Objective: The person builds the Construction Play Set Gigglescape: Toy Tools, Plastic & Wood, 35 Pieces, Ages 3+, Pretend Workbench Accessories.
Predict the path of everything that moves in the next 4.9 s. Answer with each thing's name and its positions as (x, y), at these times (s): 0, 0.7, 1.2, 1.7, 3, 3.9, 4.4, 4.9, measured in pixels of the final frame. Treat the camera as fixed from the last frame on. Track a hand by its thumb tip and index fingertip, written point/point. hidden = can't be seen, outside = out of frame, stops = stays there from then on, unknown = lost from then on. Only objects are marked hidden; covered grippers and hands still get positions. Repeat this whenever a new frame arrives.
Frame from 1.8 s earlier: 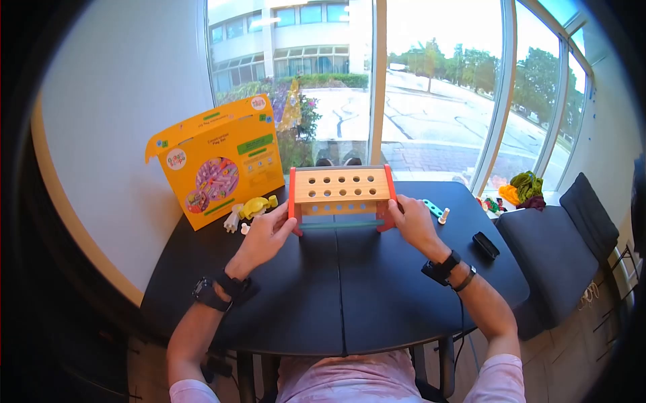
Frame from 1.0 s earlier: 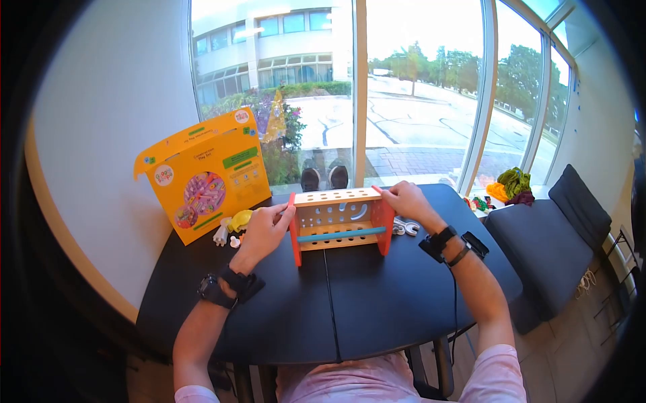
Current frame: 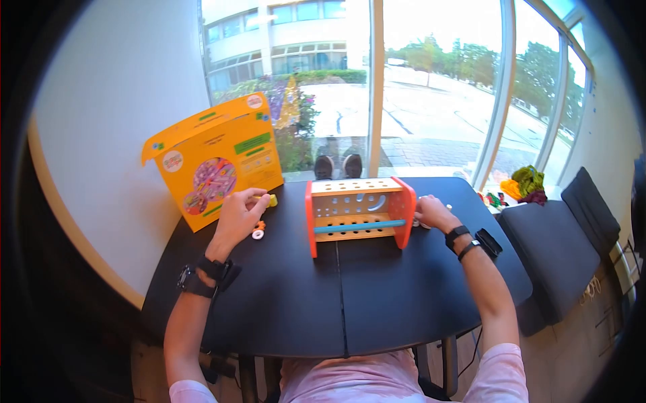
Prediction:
beige toy wrench: (422, 210) (421, 193) (419, 166) (352, 212) (345, 232) (332, 265) (337, 252) (329, 240)
white toy nut: (257, 234) (257, 234) (286, 229) (314, 224) (323, 233) (320, 243) (334, 239) (327, 221)
left hand: (266, 197)/(264, 195) (246, 228)/(243, 223) (263, 233)/(257, 230) (307, 220)/(318, 223) (313, 229)/(326, 232) (311, 227)/(314, 240) (260, 193)/(262, 200) (247, 234)/(242, 225)
right hand: (416, 214)/(417, 215) (426, 182)/(421, 183) (420, 174)/(421, 167) (367, 217)/(362, 203) (359, 245)/(349, 227) (342, 273)/(332, 268) (339, 250)/(336, 249) (329, 241)/(326, 239)

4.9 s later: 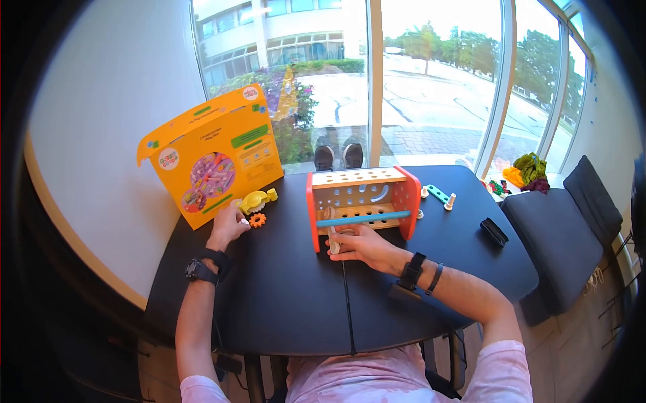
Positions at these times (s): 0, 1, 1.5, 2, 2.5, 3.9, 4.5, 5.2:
white toy bolt: (244, 222) (304, 211) (303, 208) (304, 210) (304, 208) hidden hidden hidden
left hand: (248, 229)/(242, 220) (306, 218)/(302, 210) (305, 212)/(304, 208) (304, 217)/(307, 210) (302, 215)/(305, 208) (310, 210)/(315, 210) (311, 211)/(315, 212) (308, 213)/(312, 203)

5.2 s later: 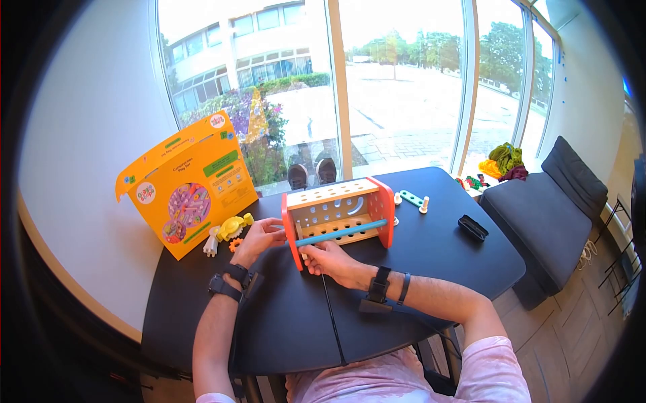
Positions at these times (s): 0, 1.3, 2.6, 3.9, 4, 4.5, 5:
wooden toy workbench with red sides: (338, 219) (338, 219) (338, 219) (334, 220) (328, 221) (310, 229) (310, 229)
beige toy wrench: (304, 250) (303, 251) (302, 250) (391, 169) (384, 173) (330, 218) (303, 245)
left hand: (284, 233)/(287, 223) (285, 231)/(284, 223) (285, 232)/(286, 232) (286, 221)/(285, 204) (280, 222)/(280, 206) (278, 246)/(280, 227) (301, 266)/(303, 245)
right hand: (300, 248)/(303, 258) (300, 249)/(301, 257) (299, 248)/(300, 255) (387, 196)/(385, 190) (382, 202)/(380, 195) (344, 258)/(342, 242) (371, 216)/(369, 218)

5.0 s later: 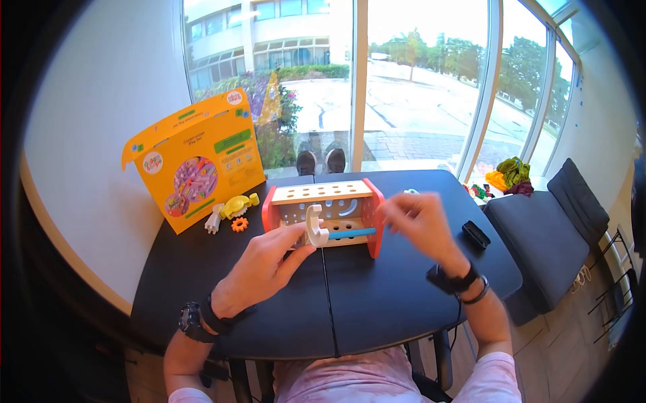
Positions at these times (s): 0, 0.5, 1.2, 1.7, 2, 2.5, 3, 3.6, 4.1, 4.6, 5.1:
beige toy wrench: (313, 229) (329, 252) (325, 251) (325, 251) (320, 238) (326, 234) (328, 239) (328, 240) (327, 241) (327, 251) (325, 266)
gray toy nut: (399, 217) (399, 217) (399, 217) (391, 212) (396, 189) (351, 225) (344, 235) (344, 236) (343, 234) (343, 241) (336, 238)
left hand: (308, 250)/(313, 229) (314, 263)/(316, 249) (309, 262)/(310, 248) (308, 263)/(310, 249) (302, 252)/(304, 238) (306, 250)/(309, 233) (309, 252)/(312, 235) (306, 254)/(313, 234) (310, 260)/(316, 239) (319, 265)/(324, 245) (322, 273)/(340, 262)
right hand: (384, 208)/(381, 210) (387, 213)/(382, 211) (396, 218)/(389, 211) (391, 213)/(390, 207) (401, 193)/(396, 182) (368, 229)/(359, 212) (360, 241)/(353, 222) (363, 237)/(354, 220) (363, 231)/(352, 220) (359, 239)/(355, 232) (355, 240)/(350, 230)

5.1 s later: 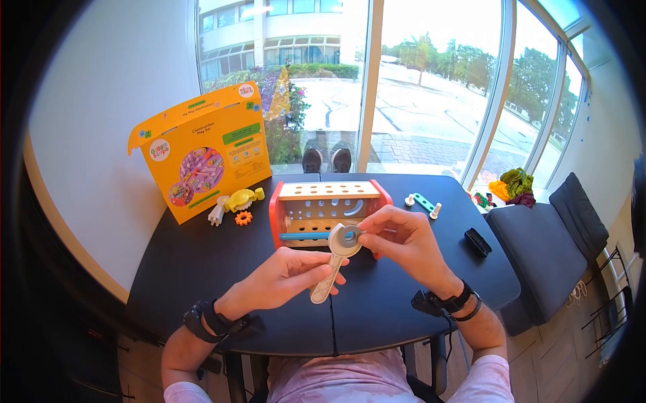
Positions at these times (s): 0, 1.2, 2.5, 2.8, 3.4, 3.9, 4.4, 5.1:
beige toy wrench: (332, 264) (329, 261) (344, 245) (353, 239) (362, 224) (362, 220) stops
gray toy nut: (348, 236) (336, 231) (345, 218) (353, 214) (360, 204) (358, 203) (355, 204) hidden
gray toy bolt: (420, 224) (420, 224) (391, 173) (367, 174) (359, 178) stops
left hand: (329, 271)/(346, 261) (324, 265)/(341, 263) (343, 249)/(355, 241) (352, 242)/(362, 236) (361, 223)/(369, 224) (359, 215)/(366, 215) stops
right hand: (364, 240)/(359, 229) (418, 196)/(419, 196) (402, 172)/(399, 164) (377, 169)/(371, 164) (364, 171)/(358, 167) (362, 171)/(357, 168) (360, 178)/(353, 175) (359, 178)/(353, 175)

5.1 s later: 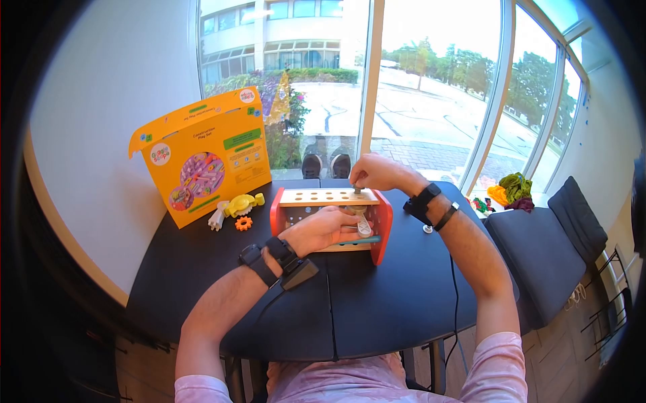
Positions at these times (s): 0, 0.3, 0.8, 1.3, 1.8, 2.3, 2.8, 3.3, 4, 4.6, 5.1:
right hand: (359, 185)/(353, 182) (355, 187)/(356, 183) (347, 184)/(359, 184) (347, 183)/(361, 186) (349, 181)/(361, 184) (349, 186)/(364, 189) stops

